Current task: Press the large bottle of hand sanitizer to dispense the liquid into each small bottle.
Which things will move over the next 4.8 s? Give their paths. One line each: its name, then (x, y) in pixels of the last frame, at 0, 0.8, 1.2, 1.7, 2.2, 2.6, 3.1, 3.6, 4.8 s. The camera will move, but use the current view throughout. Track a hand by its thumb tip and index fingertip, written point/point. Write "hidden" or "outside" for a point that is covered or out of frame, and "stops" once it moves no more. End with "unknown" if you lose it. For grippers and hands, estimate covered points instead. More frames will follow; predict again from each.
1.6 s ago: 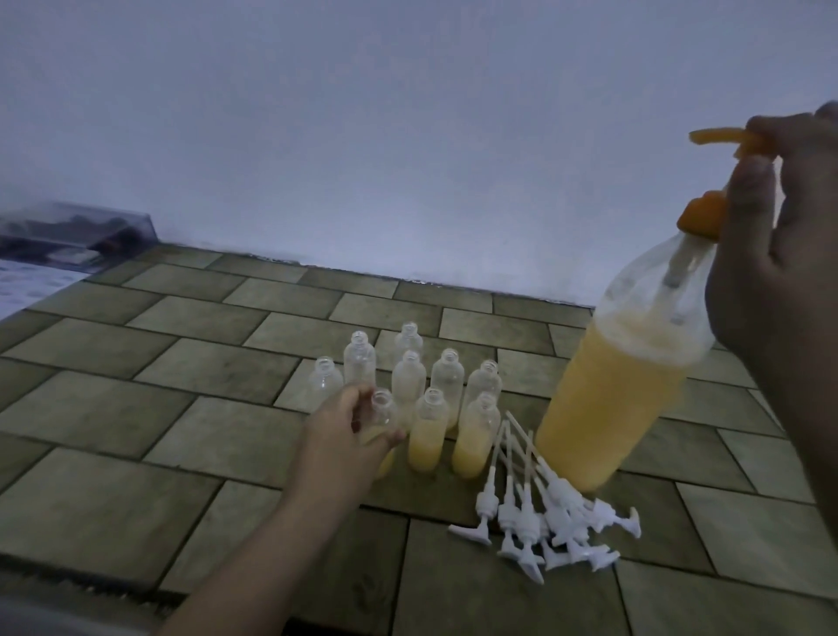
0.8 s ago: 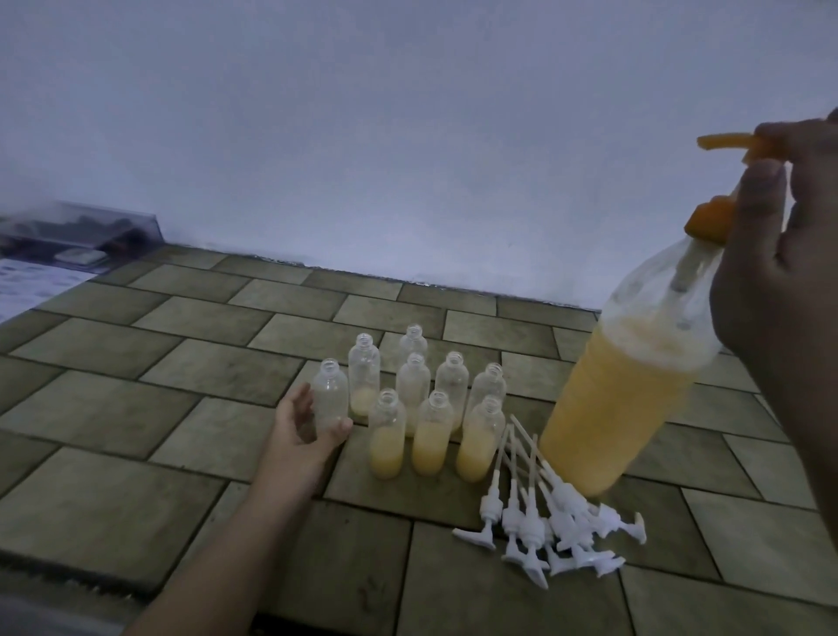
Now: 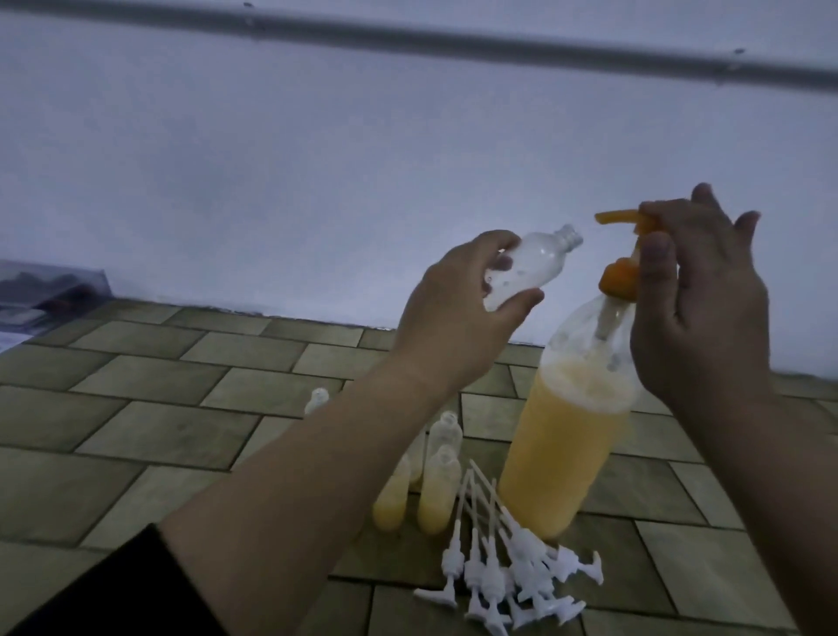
small clear plastic bottle: (526, 265) (545, 243) (546, 250) (533, 254) (554, 261) (558, 251) (565, 249) (563, 249) (557, 265)
orange pump head of the large sanitizer bottle: (643, 220) (648, 220) (635, 220) (635, 221) (638, 237) (636, 229) (643, 230) (640, 231) (630, 246)
left hand: (541, 287)/(518, 236) (561, 264)/(546, 211) (558, 270)/(550, 215) (543, 280)/(536, 221) (560, 284)/(556, 219) (568, 270)/(562, 203) (571, 268)/(569, 204) (568, 270)/(570, 206) (562, 282)/(564, 219)
right hand: (663, 232)/(645, 206) (661, 234)/(651, 208) (650, 230)/(638, 207) (649, 232)/(640, 205) (658, 249)/(638, 230) (650, 237)/(637, 216) (661, 238)/(645, 216) (662, 239)/(645, 220) (654, 250)/(631, 233)

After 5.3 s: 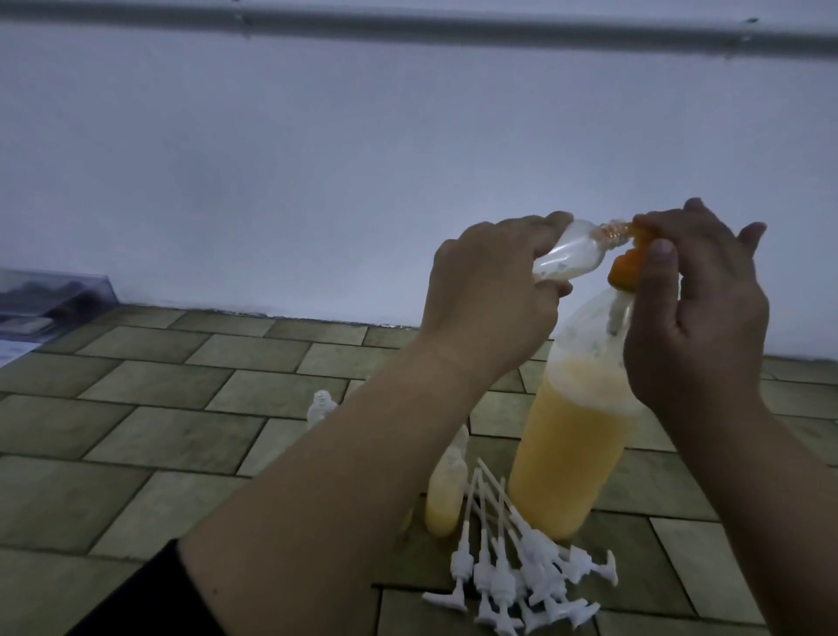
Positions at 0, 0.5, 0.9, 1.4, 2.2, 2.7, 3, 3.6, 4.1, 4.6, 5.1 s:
small clear plastic bottle: (566, 256) (562, 251) (567, 257) (567, 256) (577, 235) (570, 241) (565, 258) (317, 364) (276, 488) (306, 494) (310, 494)
orange pump head of the large sanitizer bottle: (640, 232) (639, 231) (641, 235) (642, 237) (661, 210) (646, 213) (635, 231) (650, 211) stops
left hand: (566, 278)/(567, 208) (562, 275)/(563, 207) (567, 279)/(565, 209) (565, 277)/(562, 209) (577, 258)/(572, 185) (570, 261)/(566, 190) (567, 278)/(560, 209) (346, 344)/(325, 303) (298, 475)/(279, 444) (328, 493)/(317, 453) (279, 453)/(270, 422)
right hand: (674, 241)/(646, 221) (674, 236)/(641, 220) (670, 241)/(639, 228) (662, 246)/(645, 226) (675, 224)/(658, 198) (676, 215)/(651, 206) (665, 237)/(642, 228) (672, 206)/(650, 193) (647, 229)/(657, 205) (649, 230)/(660, 198) (642, 237)/(664, 196)

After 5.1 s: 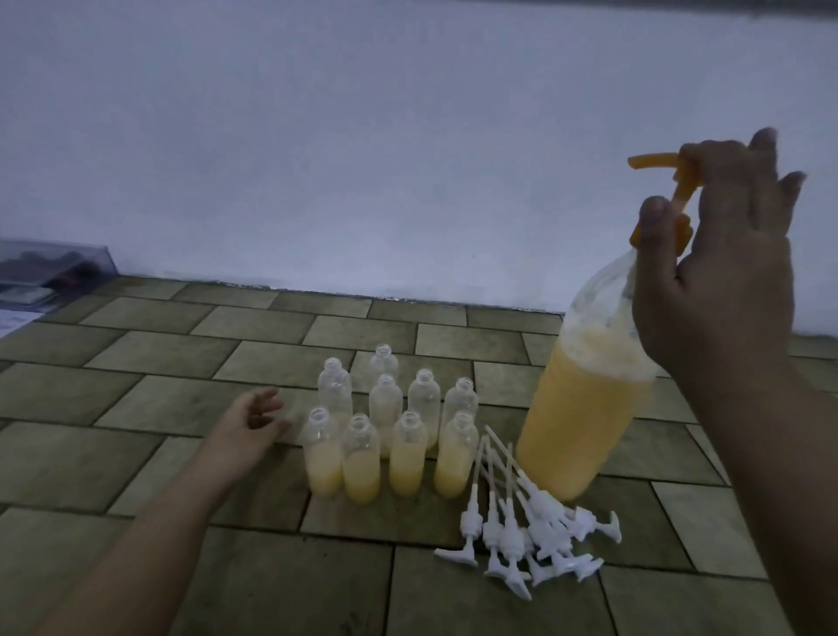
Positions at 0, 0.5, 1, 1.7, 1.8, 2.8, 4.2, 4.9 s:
small clear plastic bottle: (335, 395) (335, 395) (317, 387) (442, 195) (480, 195) (594, 177) (604, 186) (603, 201)
orange pump head of the large sanitizer bottle: (685, 165) (685, 165) (685, 165) (685, 165) (685, 165) (680, 164) (688, 175) (681, 188)
left hand: (289, 419)/(279, 389) (340, 417)/(334, 378) (330, 402)/(321, 387) (457, 240)/(419, 190) (487, 235)/(457, 182) (587, 217)/(577, 156) (586, 226)/(590, 162) (581, 238)/(583, 173)
right hand: (671, 192)/(692, 152) (678, 189)/(698, 147) (675, 191)/(692, 150) (677, 187)/(691, 148) (675, 187)/(686, 148) (663, 187)/(673, 150) (689, 188)/(685, 163) (688, 200)/(677, 179)

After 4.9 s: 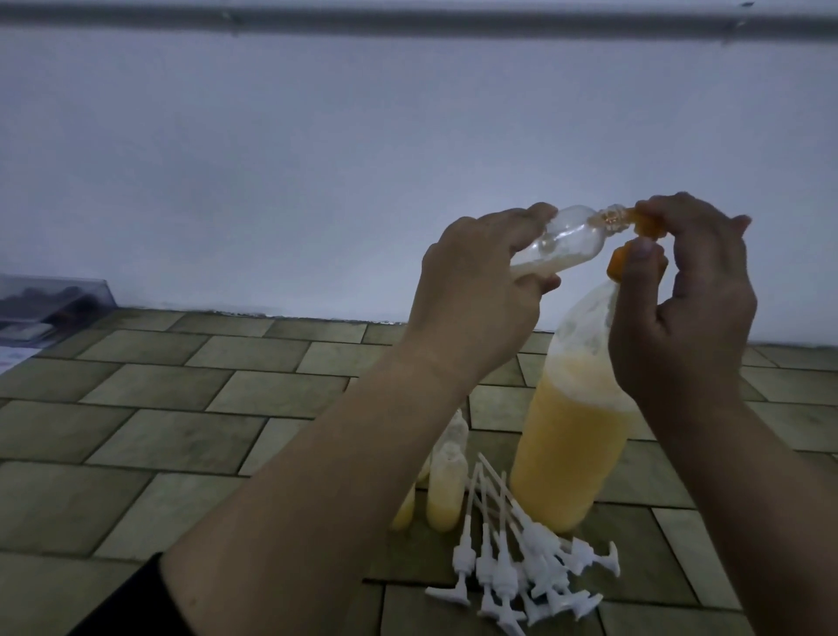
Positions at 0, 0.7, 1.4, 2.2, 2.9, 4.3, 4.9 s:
orange pump head of the large sanitizer bottle: (647, 220) (636, 215) (648, 201) (642, 225) (644, 206) (640, 215) (655, 205)
right hand: (655, 232)/(646, 209) (649, 222)/(630, 203) (658, 202)/(645, 184) (639, 236)/(642, 210) (660, 213)/(643, 192) (656, 223)/(641, 206) (659, 207)/(651, 194)

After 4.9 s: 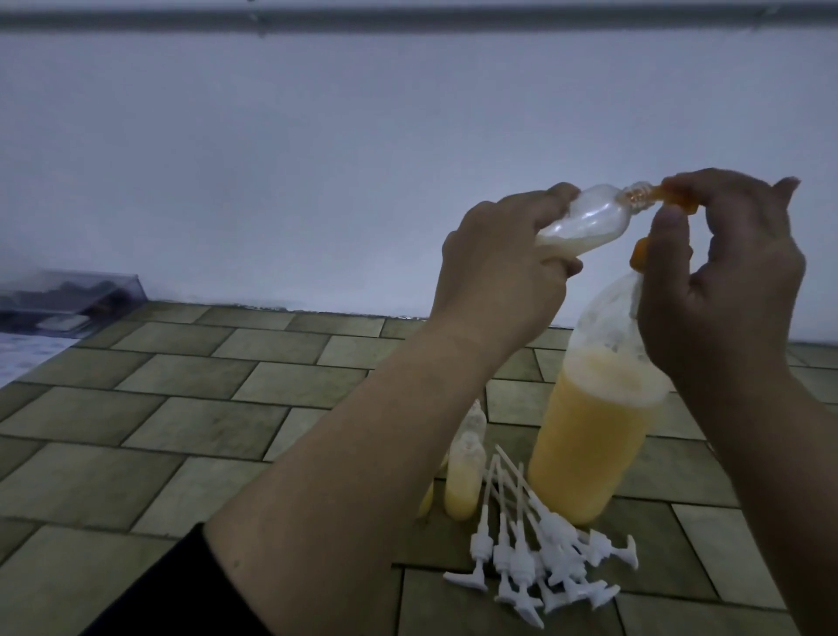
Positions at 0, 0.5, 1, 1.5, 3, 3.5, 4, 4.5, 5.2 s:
small clear plastic bottle: (584, 222) (574, 222) (284, 367) (311, 433) (324, 395) stops
small clear plastic bottle: hidden hidden (390, 386) (390, 386) (395, 386) (423, 284) (553, 233) (577, 221) (582, 223)
orange pump head of the large sanitizer bottle: (678, 197) (669, 186) (669, 189) (669, 189) (669, 189) (669, 189) (669, 189) (661, 190) (671, 193)
left hand: (569, 257)/(571, 189) (566, 254)/(564, 187) (320, 369)/(303, 328) (330, 435)/(321, 422) (389, 389)/(401, 371) (428, 248)/(418, 250) (576, 243)/(562, 211) (601, 234)/(575, 172) (589, 243)/(582, 177)
right hand: (683, 198)/(674, 186) (682, 187)/(664, 182) (671, 189)/(677, 152) (667, 202)/(672, 169) (668, 208)/(679, 172) (657, 208)/(669, 173) (655, 211)/(659, 176) (642, 211)/(654, 177) (669, 202)/(667, 181)

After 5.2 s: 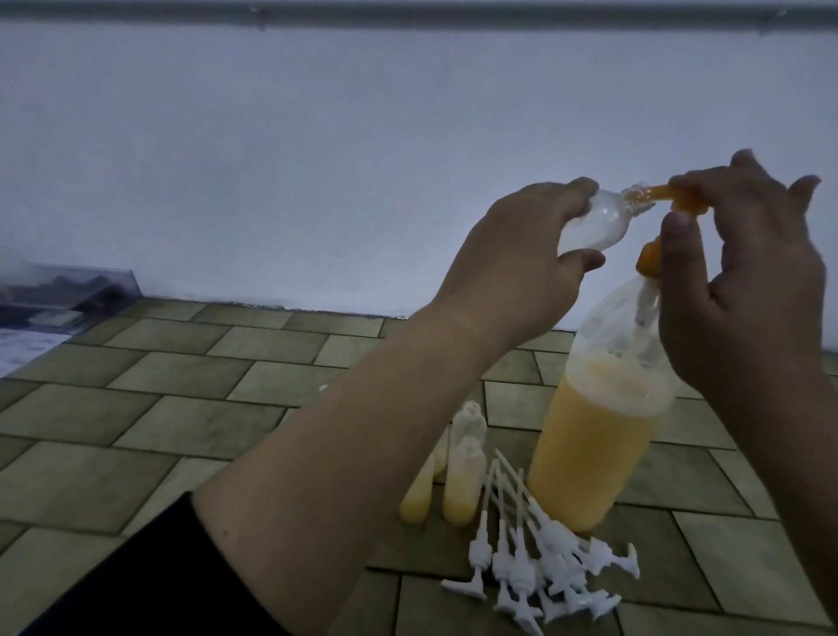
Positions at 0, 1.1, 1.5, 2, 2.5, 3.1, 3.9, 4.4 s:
small clear plastic bottle: (592, 226) (603, 230) (610, 226) (606, 226) (600, 230) (610, 229) (595, 238) (596, 235)
orange pump head of the large sanitizer bottle: (685, 197) (687, 202) (695, 198) (689, 200) (681, 201) (684, 203) (667, 214) (669, 213)
left hand: (598, 247)/(592, 178) (603, 255)/(598, 179) (605, 251)/(602, 179) (599, 253)/(598, 178) (590, 252)/(590, 176) (601, 248)/(605, 166) (590, 260)/(592, 191) (593, 254)/(598, 185)
right hand: (684, 206)/(679, 184) (696, 206)/(686, 191) (701, 206)/(690, 191) (714, 208)/(686, 195) (726, 205)/(682, 196) (744, 203)/(687, 197) (728, 201)/(661, 212) (734, 204)/(666, 204)

